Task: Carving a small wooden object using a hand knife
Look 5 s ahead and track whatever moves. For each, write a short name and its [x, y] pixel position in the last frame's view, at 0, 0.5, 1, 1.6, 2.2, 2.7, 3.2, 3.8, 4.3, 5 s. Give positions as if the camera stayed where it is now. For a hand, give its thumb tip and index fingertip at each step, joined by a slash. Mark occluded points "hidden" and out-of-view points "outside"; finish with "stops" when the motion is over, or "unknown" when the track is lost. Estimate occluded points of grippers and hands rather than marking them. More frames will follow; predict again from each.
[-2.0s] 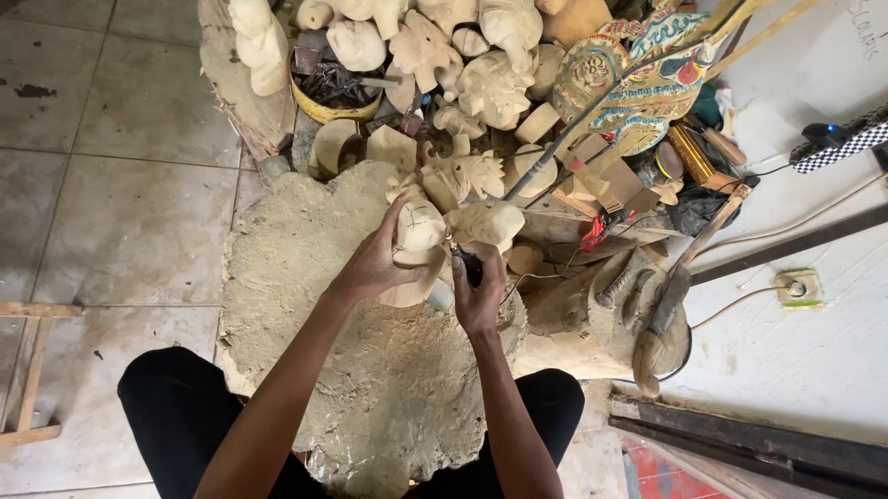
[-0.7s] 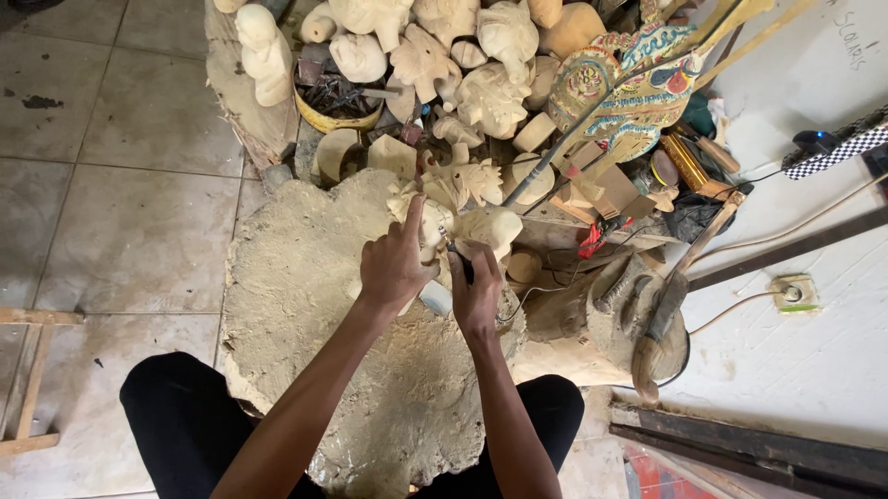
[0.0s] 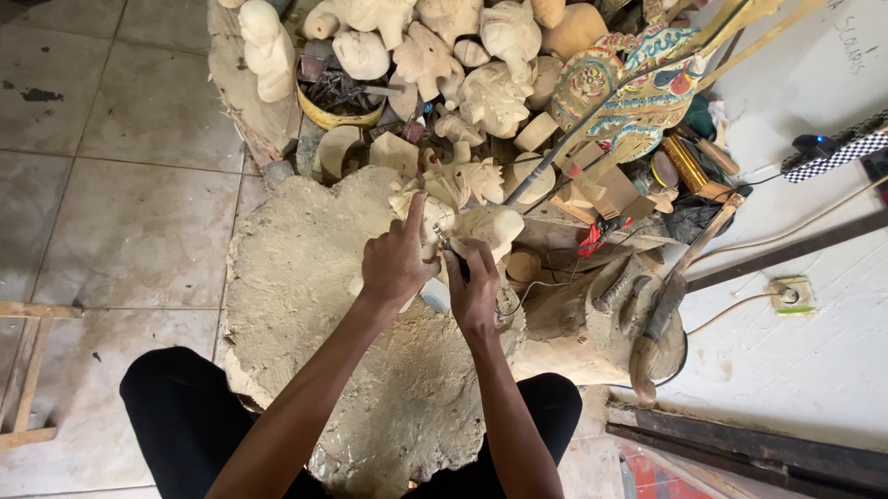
black-handled carving tool: [457, 256] [457, 258] [461, 257] [463, 258] [466, 251] [470, 241] [475, 242] [464, 248] stops
right hand: [446, 250]/[450, 245] [449, 255]/[453, 251] [449, 252]/[452, 247] [446, 252]/[449, 240] [449, 246]/[452, 236] [455, 239]/[457, 228] [460, 237]/[464, 227] [449, 241]/[451, 236] [454, 240]/[458, 232] [447, 241]/[453, 239]

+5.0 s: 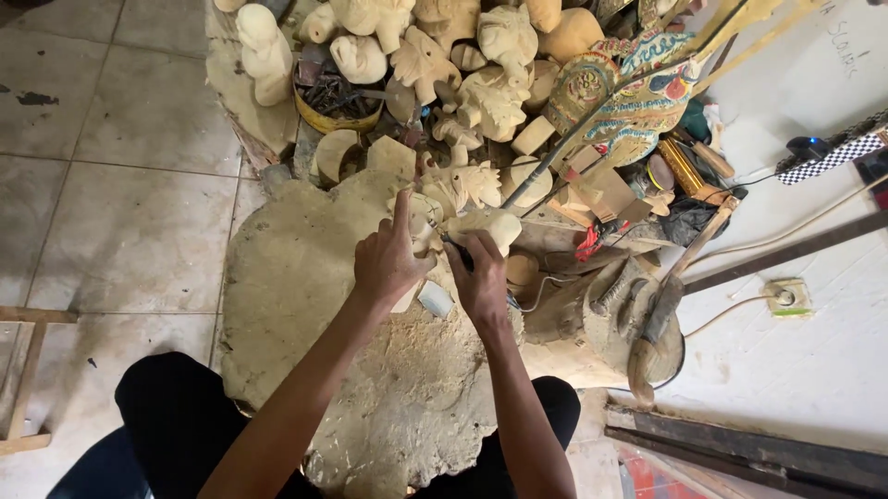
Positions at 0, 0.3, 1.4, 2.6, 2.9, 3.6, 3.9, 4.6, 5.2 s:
left hand: [433, 254]/[405, 192] [431, 256]/[409, 193] [444, 265]/[420, 191] [439, 267]/[413, 195] [436, 265]/[411, 194] [436, 267]/[412, 196] [436, 265]/[413, 194] [441, 265]/[418, 192] [441, 271]/[417, 193]

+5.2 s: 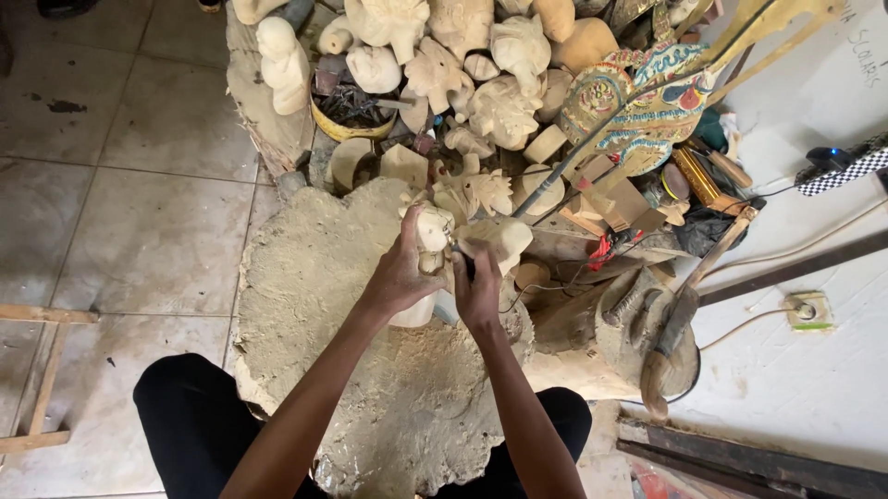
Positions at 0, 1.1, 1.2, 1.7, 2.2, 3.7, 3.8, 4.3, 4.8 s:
black-handled carving tool: [465, 259] [467, 263] [467, 261] [464, 264] [472, 259] [467, 275] stops
right hand: [457, 251]/[458, 243] [457, 252]/[461, 248] [461, 251]/[464, 251] [454, 255]/[458, 254] [461, 253]/[464, 244] [457, 270]/[460, 263] [455, 272]/[458, 264] [456, 271]/[459, 263] [456, 273]/[464, 270]

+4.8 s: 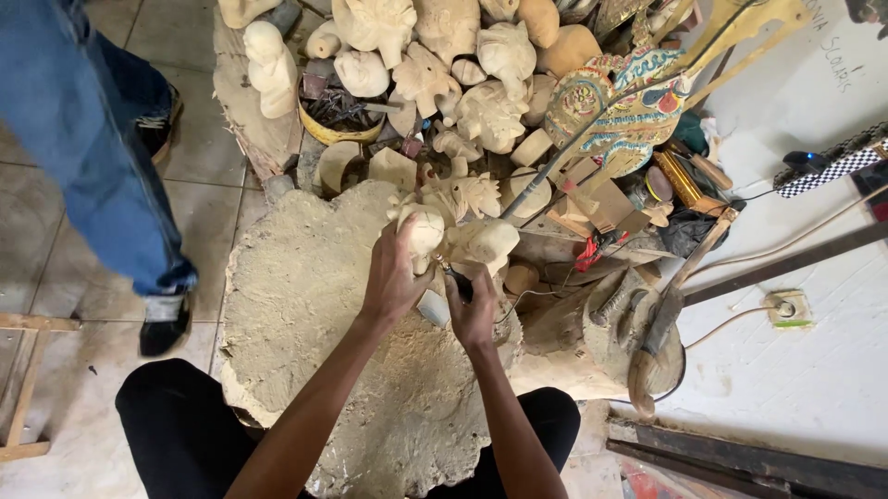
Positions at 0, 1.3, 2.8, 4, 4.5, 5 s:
left hand: [435, 263]/[413, 213] [437, 264]/[417, 209] [435, 269]/[425, 229] stops

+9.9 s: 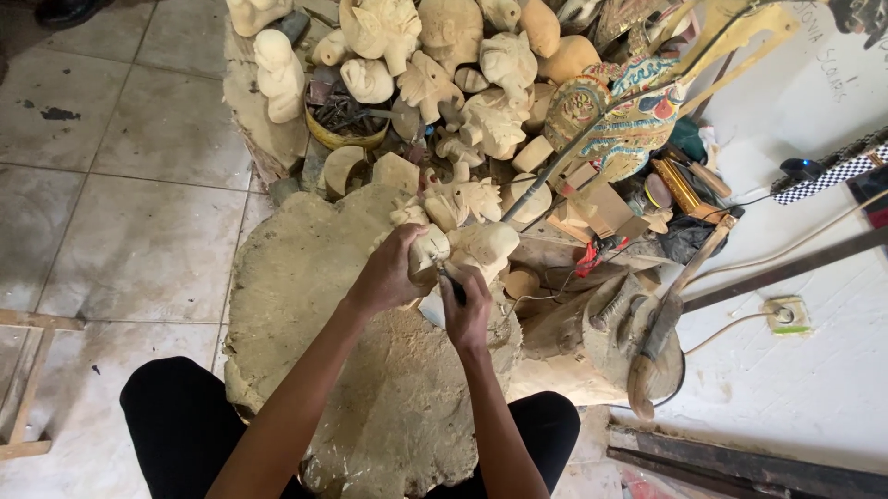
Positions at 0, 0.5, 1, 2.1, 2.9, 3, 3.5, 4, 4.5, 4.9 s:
black-handled carving tool: [454, 284] [467, 272] [460, 276] stops

